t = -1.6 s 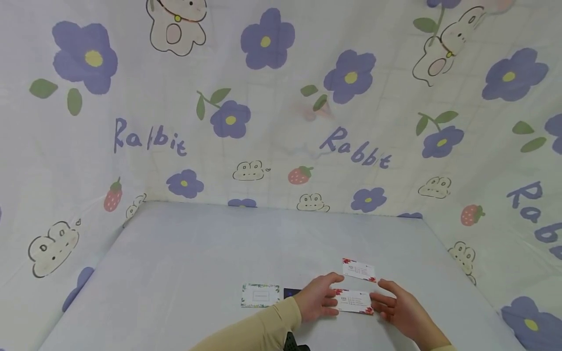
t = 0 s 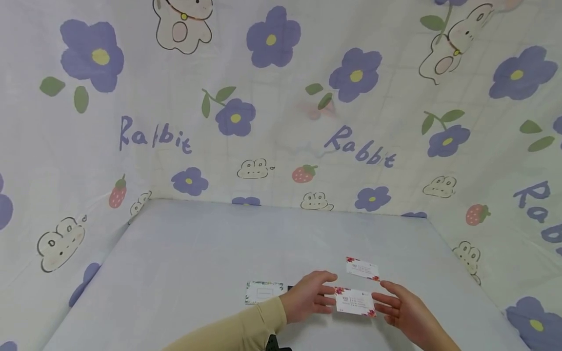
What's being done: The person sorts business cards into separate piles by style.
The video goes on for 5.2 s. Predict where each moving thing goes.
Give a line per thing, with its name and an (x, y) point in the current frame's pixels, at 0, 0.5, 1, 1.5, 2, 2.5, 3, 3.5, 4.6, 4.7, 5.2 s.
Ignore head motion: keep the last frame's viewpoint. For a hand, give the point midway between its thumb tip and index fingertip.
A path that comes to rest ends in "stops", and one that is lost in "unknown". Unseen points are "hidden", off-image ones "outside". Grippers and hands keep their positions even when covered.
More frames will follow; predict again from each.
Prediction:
left hand: (333, 267) (333, 264) (332, 266) (334, 266) (331, 262) (335, 258) (339, 250) (329, 235) (349, 236) stops
right hand: (378, 270) (376, 269) (371, 267) (372, 270) (374, 267) (376, 267) (379, 265) (399, 260) (389, 249) (387, 249) (384, 249)

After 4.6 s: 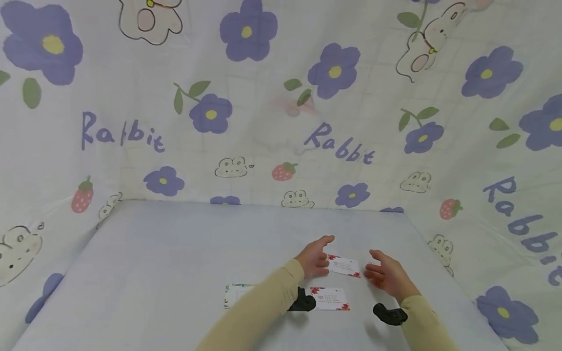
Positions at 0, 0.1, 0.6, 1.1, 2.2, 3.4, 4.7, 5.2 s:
white business card with red flowers: (343, 265) (345, 266) (346, 267) (346, 267) (341, 267) (341, 280) (330, 297) (331, 298)
left hand: (330, 234) (332, 235) (331, 236) (330, 237) (329, 237) (322, 249) (312, 263) (312, 265)
right hand: (369, 245) (367, 245) (364, 245) (365, 245) (361, 246) (362, 253) (350, 268) (350, 268)

